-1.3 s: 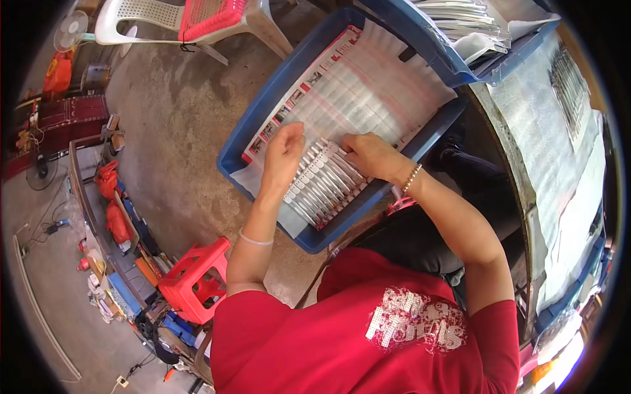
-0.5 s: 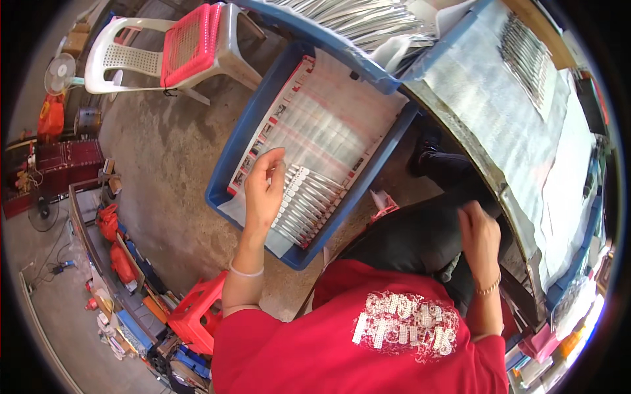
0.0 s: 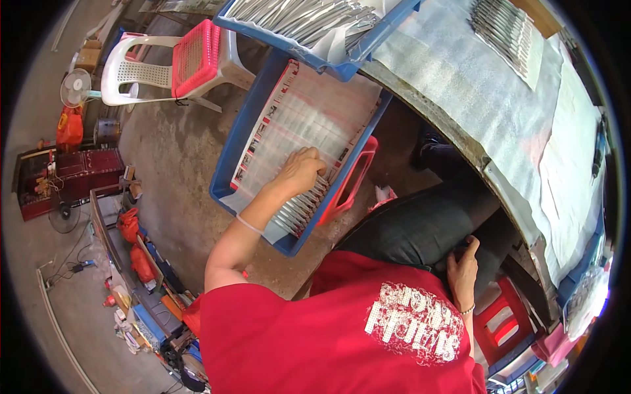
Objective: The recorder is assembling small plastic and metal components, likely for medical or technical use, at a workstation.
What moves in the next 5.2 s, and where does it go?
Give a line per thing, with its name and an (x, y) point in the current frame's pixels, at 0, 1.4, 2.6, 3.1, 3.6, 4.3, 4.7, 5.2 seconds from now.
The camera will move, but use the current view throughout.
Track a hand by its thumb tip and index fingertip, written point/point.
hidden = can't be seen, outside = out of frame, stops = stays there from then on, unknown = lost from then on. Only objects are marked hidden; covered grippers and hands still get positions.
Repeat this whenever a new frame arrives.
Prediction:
metal drawing compass with white head: hidden (515, 7) (443, 226) (438, 229) (433, 226) (435, 224) (437, 222) (440, 222)
small screwdriver with dark handle: hidden (453, 247) (472, 257) (459, 251) (453, 249) (452, 238) (457, 244) (462, 247)
left hand: (313, 170)/(321, 171) (511, 17)/(518, 15) (445, 230)/(444, 241) (440, 235)/(435, 244) (432, 230)/(425, 231) (435, 232)/(429, 231) (436, 230)/(430, 227) (441, 230)/(435, 240)
right hand: (454, 254)/(469, 237) (447, 251)/(449, 242) (466, 279)/(477, 262) (455, 272)/(464, 254) (455, 254)/(454, 247) (453, 262)/(454, 234) (456, 247)/(456, 234) (457, 269)/(467, 249)

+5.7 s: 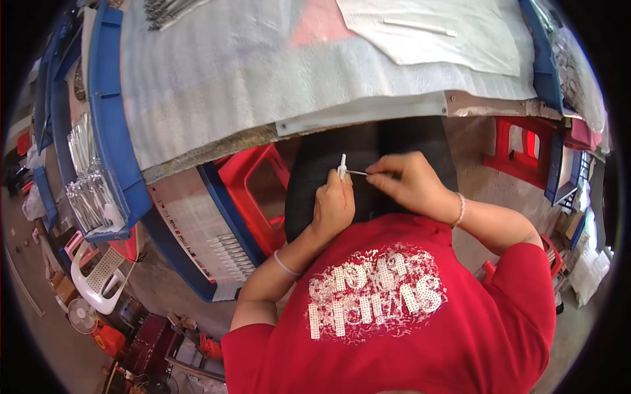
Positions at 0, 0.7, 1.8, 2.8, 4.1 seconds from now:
small screwdriver with dark handle: (370, 175) (360, 172) (368, 183) (355, 173) (375, 178)
right hand: (373, 183)/(371, 172) (371, 187)/(354, 169) (388, 203)/(373, 184) (376, 190)/(361, 174) (382, 183)/(372, 172)

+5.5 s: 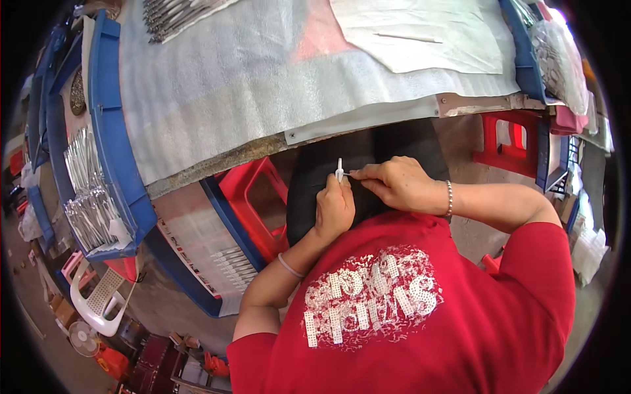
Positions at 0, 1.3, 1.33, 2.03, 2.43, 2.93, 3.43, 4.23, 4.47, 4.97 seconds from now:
metal drawing compass with white head: (339, 174) (357, 186) (358, 187) (356, 202) (353, 204) (339, 192) (347, 189) (353, 183) (351, 180) (346, 178)
small screwdriver with dark handle: (355, 175) (368, 178) (369, 179) (375, 182) (375, 182) (374, 184) (381, 188) (373, 189) (379, 181) (365, 180)
left hand: (346, 179)/(343, 183) (357, 193)/(357, 188) (358, 195)/(357, 190) (355, 207)/(356, 204) (351, 208)/(354, 203) (331, 192)/(346, 184) (355, 191)/(363, 192) (357, 187)/(355, 190) (356, 184)/(349, 188) (355, 184)/(350, 187)
right hand: (368, 187)/(358, 174) (352, 212)/(362, 220) (352, 215)/(363, 222) (350, 228)/(364, 235) (350, 229)/(359, 236) (373, 196)/(378, 187) (402, 210)/(391, 184) (388, 205)/(380, 191) (382, 187)/(379, 178) (385, 196)/(370, 177)

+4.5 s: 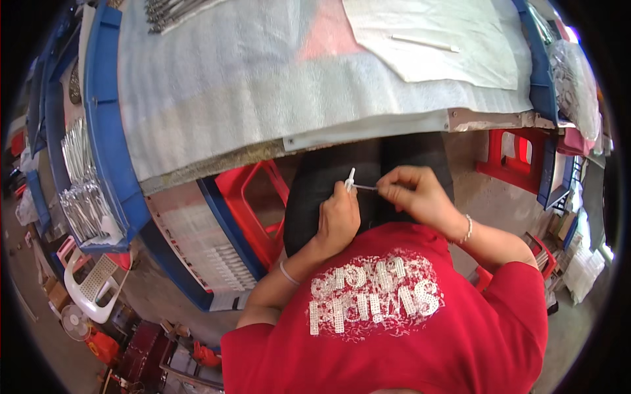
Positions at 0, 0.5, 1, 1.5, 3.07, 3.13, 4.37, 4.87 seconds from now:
small screwdriver with dark handle: (379, 189) (363, 187) (365, 185) (358, 181) (362, 186) (363, 186) (379, 183) (361, 186)
right hand: (381, 196)/(378, 186) (383, 205)/(369, 185) (381, 200)/(366, 185) (367, 190)/(355, 177) (379, 206)/(367, 188) (376, 206)/(365, 187) (368, 185)/(354, 182) (383, 210)/(369, 190)

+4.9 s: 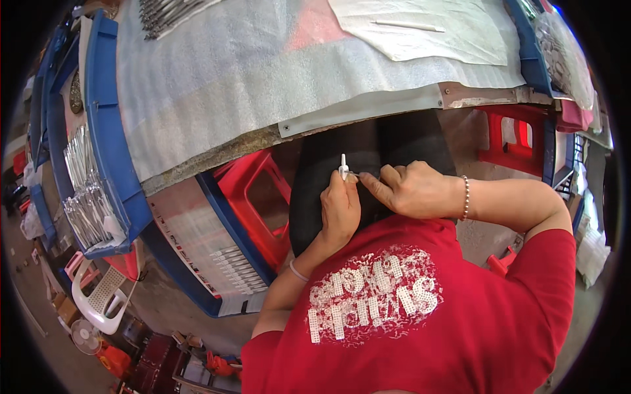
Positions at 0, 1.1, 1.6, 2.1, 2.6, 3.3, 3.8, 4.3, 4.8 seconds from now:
small screwdriver with dark handle: (363, 175) hidden hidden (372, 187) (369, 177) (377, 184) stops
right hand: (387, 197)/(371, 178) (375, 186)/(379, 178) (369, 182)/(372, 179) (375, 201)/(382, 180) (385, 199)/(387, 182) (389, 207)/(377, 190) (391, 208)/(382, 186) (395, 207)/(386, 187) (398, 198)/(387, 174)

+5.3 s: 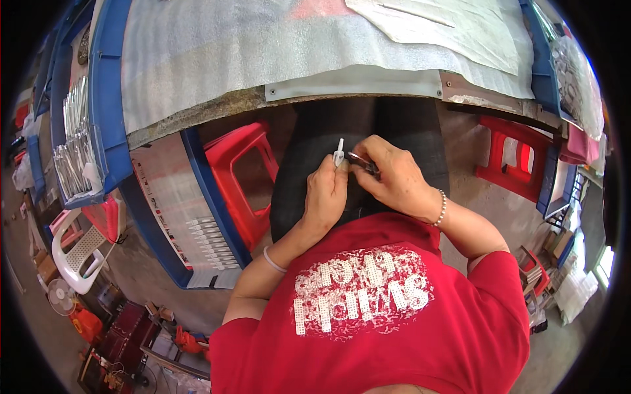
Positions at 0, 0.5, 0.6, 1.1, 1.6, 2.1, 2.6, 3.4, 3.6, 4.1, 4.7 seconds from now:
metal drawing compass with white head: (338, 158) (340, 161) (344, 164) (304, 162) (340, 169) (348, 169) stops
small screwdriver with dark handle: (363, 164) (362, 172) (369, 169) (412, 152) (392, 174) (396, 173) (395, 171) (394, 170) (394, 168) (391, 167) (456, 161)
left hand: (342, 165)/(341, 169) (342, 169)/(342, 166) (345, 170)/(346, 167) (314, 164)/(325, 168) (350, 171)/(358, 182) (360, 174)/(364, 185) (365, 177)/(367, 182) stops
right hand: (363, 168)/(364, 157) (352, 169)/(354, 161) (357, 170)/(358, 163) (389, 153)/(392, 149) (367, 180)/(369, 179) (372, 177)/(375, 177) (374, 177)/(377, 177) (373, 177)/(376, 177) (372, 175)/(375, 176) (370, 173)/(372, 175) (439, 154)/(440, 157)

